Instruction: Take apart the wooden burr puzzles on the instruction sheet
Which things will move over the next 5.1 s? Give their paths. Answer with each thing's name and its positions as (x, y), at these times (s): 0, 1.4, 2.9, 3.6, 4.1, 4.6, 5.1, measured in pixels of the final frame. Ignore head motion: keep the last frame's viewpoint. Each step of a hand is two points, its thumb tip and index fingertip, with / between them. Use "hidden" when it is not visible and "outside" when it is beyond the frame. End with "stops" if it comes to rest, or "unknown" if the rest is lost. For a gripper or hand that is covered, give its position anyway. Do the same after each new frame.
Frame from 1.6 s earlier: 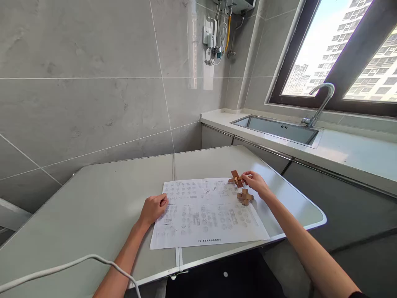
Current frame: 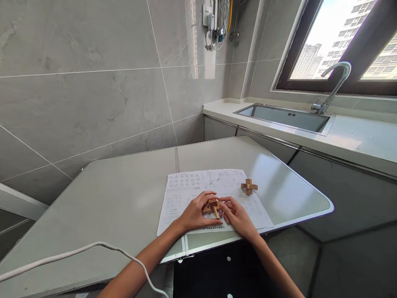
flat notched wooden slat: (212, 204) (189, 183) (177, 187) stops
flat notched wooden slat: (208, 209) (212, 201) (218, 205) (214, 207) (214, 205) (216, 206) (217, 208)
flat slotted wooden slat: (215, 212) (218, 201) (216, 205) (217, 207) (217, 206) (220, 209) (223, 212)
left hand: (222, 226)/(221, 200) (187, 179)/(192, 186) (212, 204)/(214, 204) (215, 212)/(217, 206) (213, 208)/(217, 202) (216, 210)/(217, 204) (217, 212)/(219, 206)
right hand: (221, 204)/(217, 202) (225, 202)/(225, 201) (223, 204)/(223, 203) (221, 206)/(221, 205) (223, 204)/(215, 202) (223, 205)/(219, 207) (223, 208)/(224, 211)

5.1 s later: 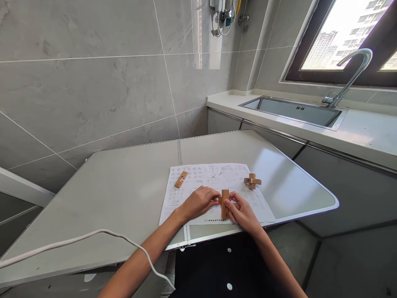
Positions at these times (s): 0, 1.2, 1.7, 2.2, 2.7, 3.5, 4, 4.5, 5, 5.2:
flat notched wooden slat: (181, 180) (181, 180) (181, 180) (181, 180) (181, 180) (181, 180) (181, 180) (181, 180) (175, 180) (172, 181)
flat notched wooden slat: (219, 200) (217, 197) (213, 194) (210, 187) (209, 189) (210, 191) (207, 196) (203, 191) (192, 177) (188, 176)
flat slotted wooden slat: (225, 204) (224, 199) (229, 197) (224, 198) (223, 199) (220, 200) (211, 198) (208, 189) (195, 178) (191, 176)
left hand: (219, 204)/(221, 198) (215, 201)/(217, 197) (210, 196)/(215, 196) (209, 191)/(210, 194) (208, 190)/(206, 192) (208, 191)/(208, 191) (217, 209)/(219, 192) (207, 193)/(209, 188) (195, 181)/(194, 177) (191, 179)/(189, 174)
right hand: (225, 200)/(226, 204) (225, 197)/(218, 195) (230, 194)/(223, 191) (226, 195)/(225, 186) (224, 195)/(226, 187) (223, 196)/(223, 190) (219, 199)/(218, 192) (220, 199)/(218, 193) (219, 200)/(217, 197) (219, 200)/(217, 198)

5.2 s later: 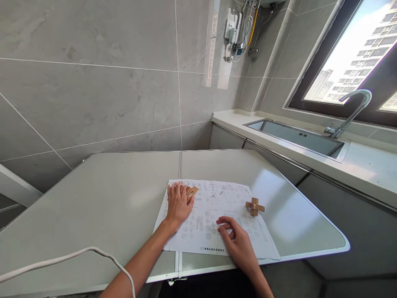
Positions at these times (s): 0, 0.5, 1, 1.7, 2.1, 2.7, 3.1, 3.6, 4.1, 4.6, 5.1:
flat notched wooden slat: (189, 192) (182, 192) (175, 191) stops
flat slotted wooden slat: (192, 193) (184, 187) (182, 191) stops
thick notched wooden bar: (254, 206) (254, 206) (254, 206) (239, 201) (217, 205) (213, 211) (218, 217) (216, 216) (215, 217) stops
thick notched wooden bar: (254, 207) (254, 207) (254, 207) (239, 201) (217, 207) (214, 213) (218, 218) (216, 217) (215, 219) stops
thick notched wooden bar: (255, 207) (255, 207) (255, 207) (240, 201) (217, 207) (214, 212) (218, 218) (217, 217) stops
left hand: (192, 195)/(190, 189) (188, 192)/(186, 182) (200, 206)/(205, 196) (202, 208)/(206, 202) (213, 215)/(214, 203) (218, 230)/(216, 204) (219, 238)/(222, 207) (219, 230)/(220, 201) (217, 231)/(223, 210) (221, 236)/(220, 204) (220, 237)/(221, 208)
right hand: (221, 226)/(218, 222) (221, 226)/(219, 222) (236, 218)/(255, 204) (235, 215)/(237, 204) (217, 225)/(213, 218) (218, 223)/(218, 214) (217, 224)/(214, 221) (223, 221)/(222, 213) (222, 218)/(221, 215) (223, 219)/(222, 219) (224, 217)/(224, 227)

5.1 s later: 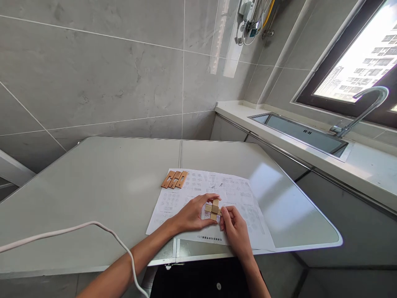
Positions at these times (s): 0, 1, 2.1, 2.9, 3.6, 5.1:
thick notched wooden bar: (214, 209) (215, 210) (213, 205) (200, 194) (202, 199) hidden
thick notched wooden bar: (214, 210) (215, 211) (213, 206) (218, 204) stops
thick notched wooden bar: (214, 209) (215, 211) (215, 206) (221, 202) stops
left hand: (218, 226)/(221, 199) (218, 228)/(221, 199) (221, 222)/(218, 190) (209, 200)/(203, 184) (209, 205)/(207, 189) (217, 211)/(211, 212)
right hand: (223, 208)/(222, 217) (225, 209)/(224, 223) (220, 211)/(217, 208) (227, 208)/(223, 212) (226, 209)/(222, 212) (222, 211)/(224, 209)

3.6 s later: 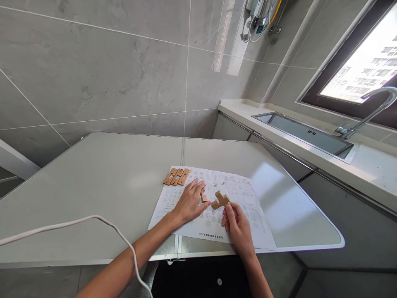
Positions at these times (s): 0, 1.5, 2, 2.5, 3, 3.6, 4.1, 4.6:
thick notched wooden bar: (220, 202) (222, 201) (223, 203) (215, 193) (196, 187) (200, 192) (201, 195) (204, 202)
left hand: (210, 202)/(208, 186) (219, 208)/(213, 210) (218, 210)/(211, 212) (212, 198)/(206, 202) (197, 189)/(196, 193) (201, 198)/(197, 199) (209, 206)/(209, 188) (214, 212)/(214, 194)

